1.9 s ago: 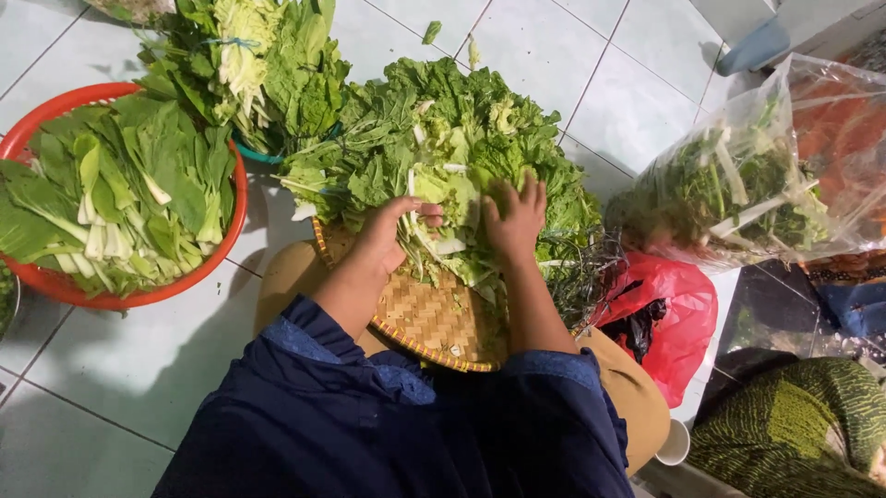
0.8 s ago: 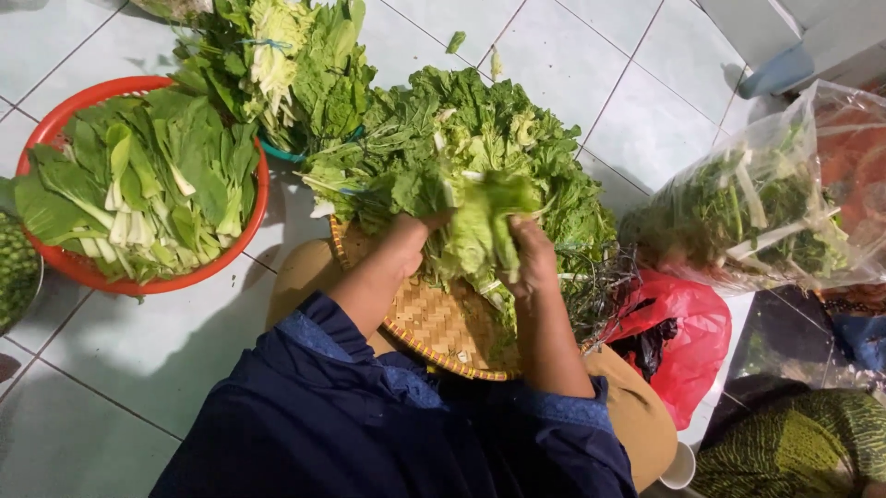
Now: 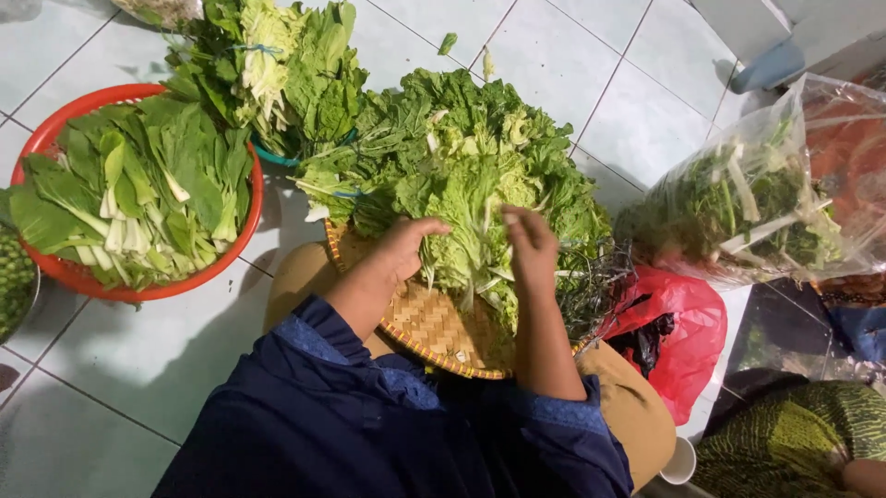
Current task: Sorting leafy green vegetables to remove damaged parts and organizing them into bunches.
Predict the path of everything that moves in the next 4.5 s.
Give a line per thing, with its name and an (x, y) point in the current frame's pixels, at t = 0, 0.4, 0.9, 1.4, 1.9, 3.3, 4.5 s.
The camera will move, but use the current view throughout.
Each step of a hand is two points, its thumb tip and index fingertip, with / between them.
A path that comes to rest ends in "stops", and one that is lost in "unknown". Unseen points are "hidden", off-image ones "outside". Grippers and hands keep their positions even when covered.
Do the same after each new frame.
bunch of green cabbage leaves: (464, 228) (455, 221) (457, 223) (463, 225) (456, 229) (448, 230) (433, 209)
left hand: (455, 226)/(431, 221) (479, 219)/(449, 206) (458, 221)/(433, 264) (472, 232)/(457, 224) (455, 226)/(456, 237) (463, 195)/(433, 178) (448, 212)/(453, 233)
right hand: (509, 213)/(506, 208) (458, 245)/(456, 240) (455, 248)/(455, 236) (450, 239)/(481, 223) (451, 239)/(471, 233) (449, 248)/(452, 242) (536, 265)/(540, 260)

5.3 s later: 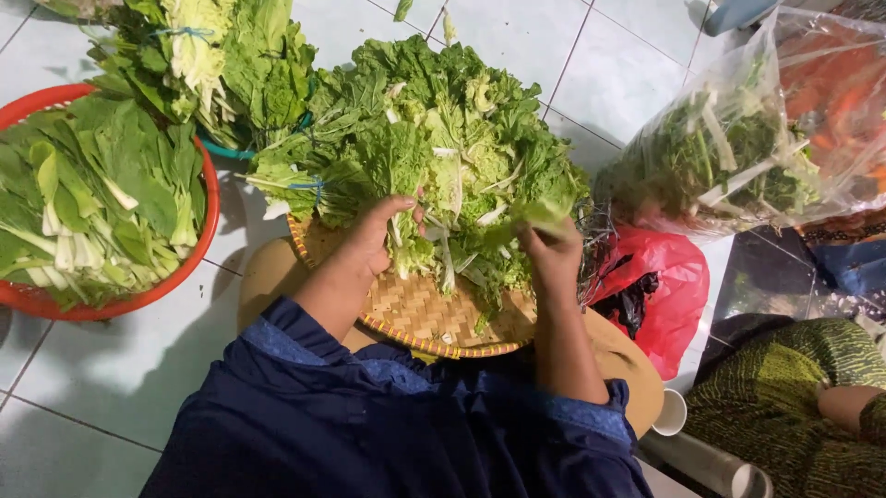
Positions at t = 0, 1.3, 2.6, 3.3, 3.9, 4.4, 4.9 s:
bunch of green cabbage leaves: (403, 194) (384, 191) (424, 210) (425, 214) (429, 210) (443, 231) (454, 249)
left hand: (412, 210)/(423, 209) (399, 197)/(413, 208) (419, 223)/(409, 234) (449, 244)/(422, 251) (473, 240)/(443, 245) (458, 267)/(456, 245) (455, 283)/(456, 260)
right hand: (519, 215)/(535, 206) (474, 268)/(479, 258) (508, 232)/(510, 227) (457, 242)/(463, 242) (452, 254)/(441, 227) (438, 262)/(474, 226) (421, 267)/(458, 233)

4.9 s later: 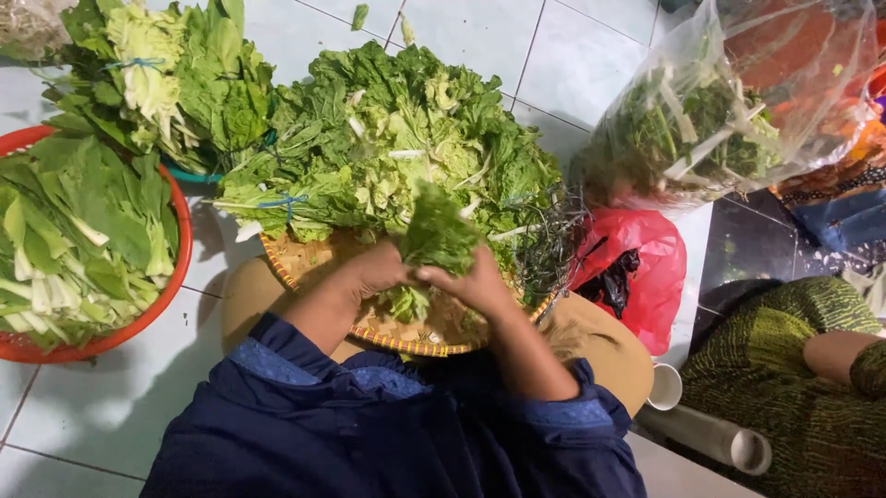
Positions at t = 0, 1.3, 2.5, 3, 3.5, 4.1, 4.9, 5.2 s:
bunch of green cabbage leaves: (432, 246) (379, 218) (470, 282) (435, 224) (449, 229) (452, 232) (440, 256) (440, 252)
left hand: (436, 280)/(437, 257) (434, 253)/(422, 227) (447, 312)/(444, 297) (427, 247)/(390, 223) (436, 263)/(417, 219) (412, 260)/(419, 231) (415, 249)/(420, 256) (403, 249)/(412, 251)
right hand: (397, 267)/(435, 230) (474, 244)/(471, 244) (464, 245)/(462, 250) (457, 274)/(456, 271) (453, 269)/(453, 267) (442, 270)/(447, 270) (433, 293)/(439, 284) (430, 292)/(438, 285)

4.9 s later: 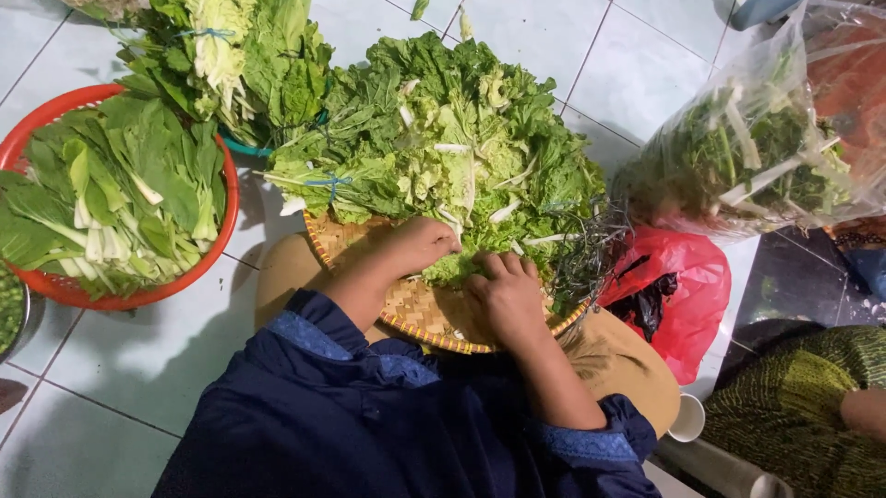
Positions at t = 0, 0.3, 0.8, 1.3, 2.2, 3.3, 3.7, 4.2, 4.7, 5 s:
bunch of green cabbage leaves: (478, 257) (478, 253) (475, 252) (462, 203) (470, 245) (484, 251) (479, 234) (468, 237) stops
left hand: (454, 247)/(457, 255) (441, 246)/(449, 249) (445, 273)/(457, 243) (477, 232)/(452, 218) (457, 257)/(467, 224) (458, 267)/(462, 264) (454, 252)/(457, 242) (453, 229)/(455, 226) (470, 232)/(467, 228) (464, 253)/(461, 249)
right hand: (467, 293)/(474, 284) (464, 292)/(473, 286) (472, 266)/(482, 265) (514, 258)/(514, 261) (478, 247)/(479, 239) (499, 225)/(497, 226) (500, 223)/(504, 225) (496, 211)/(491, 213) (494, 232)/(491, 236) (478, 225)/(477, 223)

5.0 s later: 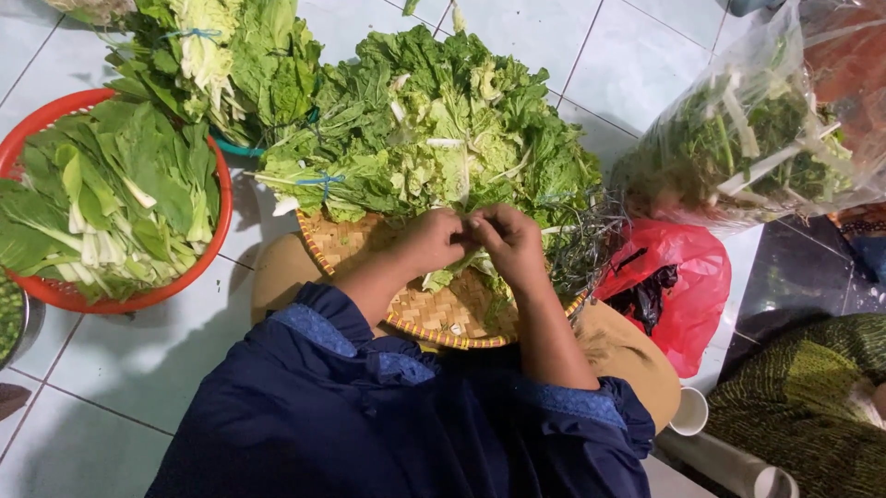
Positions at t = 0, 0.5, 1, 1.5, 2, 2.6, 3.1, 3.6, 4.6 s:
left hand: (463, 248)/(459, 244) (461, 229)/(461, 231) (461, 222)/(463, 223) (457, 228)/(453, 225) (459, 234)/(457, 232) (456, 225)/(453, 223) (465, 229)/(455, 242) (457, 219)/(454, 230) (463, 237)/(459, 231)
right hand: (474, 220)/(473, 218) (472, 226)/(474, 208) (476, 231)/(475, 230) (475, 235)/(473, 236) (477, 230)/(466, 222) (474, 227)/(472, 229) (476, 238)/(474, 236) (477, 242)/(472, 243) (471, 230)/(472, 227)

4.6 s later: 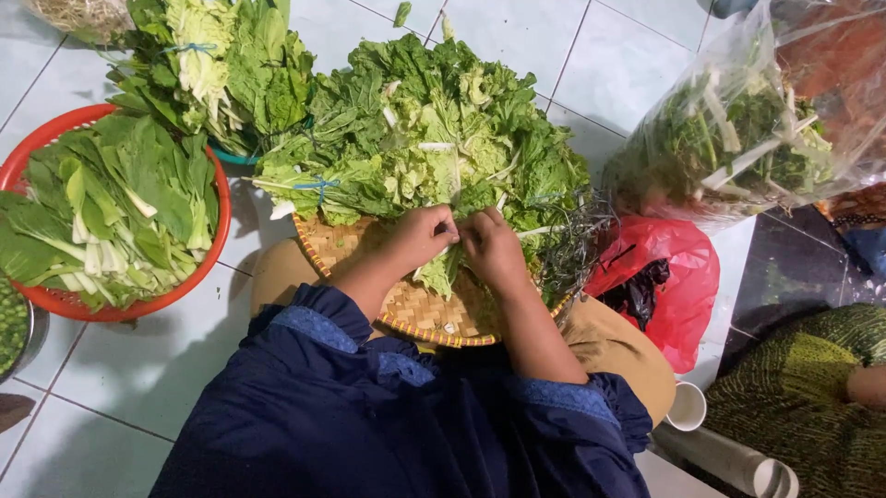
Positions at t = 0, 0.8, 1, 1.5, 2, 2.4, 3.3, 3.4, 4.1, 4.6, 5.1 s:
bunch of green cabbage leaves: (458, 235) (458, 249) (463, 250) (458, 245) (457, 239) (455, 217) (305, 155) stops
thin blue twist tie: hidden hidden hidden hidden (458, 237) (416, 212) (306, 145) stops
pale leaf with white stalk: hidden hidden hidden hidden hidden hidden hidden (436, 149) (462, 189) (461, 244) (417, 242)
left hand: (456, 241)/(452, 234) (460, 232)/(460, 235) (466, 234)/(463, 238) (455, 228)/(453, 231) (449, 229)/(446, 231) (438, 229)/(456, 183) (422, 186)/(423, 159) (452, 186)/(436, 159) (478, 213)/(475, 222) (453, 217)/(468, 230) (395, 199)/(388, 206)
right hand: (464, 233)/(465, 230) (472, 237)/(461, 226) (469, 238)/(461, 233) (465, 235)/(465, 234) (480, 233)/(483, 234) (500, 228)/(496, 213) (635, 238)/(638, 227) (587, 240)/(591, 227) (508, 242)/(502, 232) (461, 273)/(465, 260) (460, 174)/(480, 149)

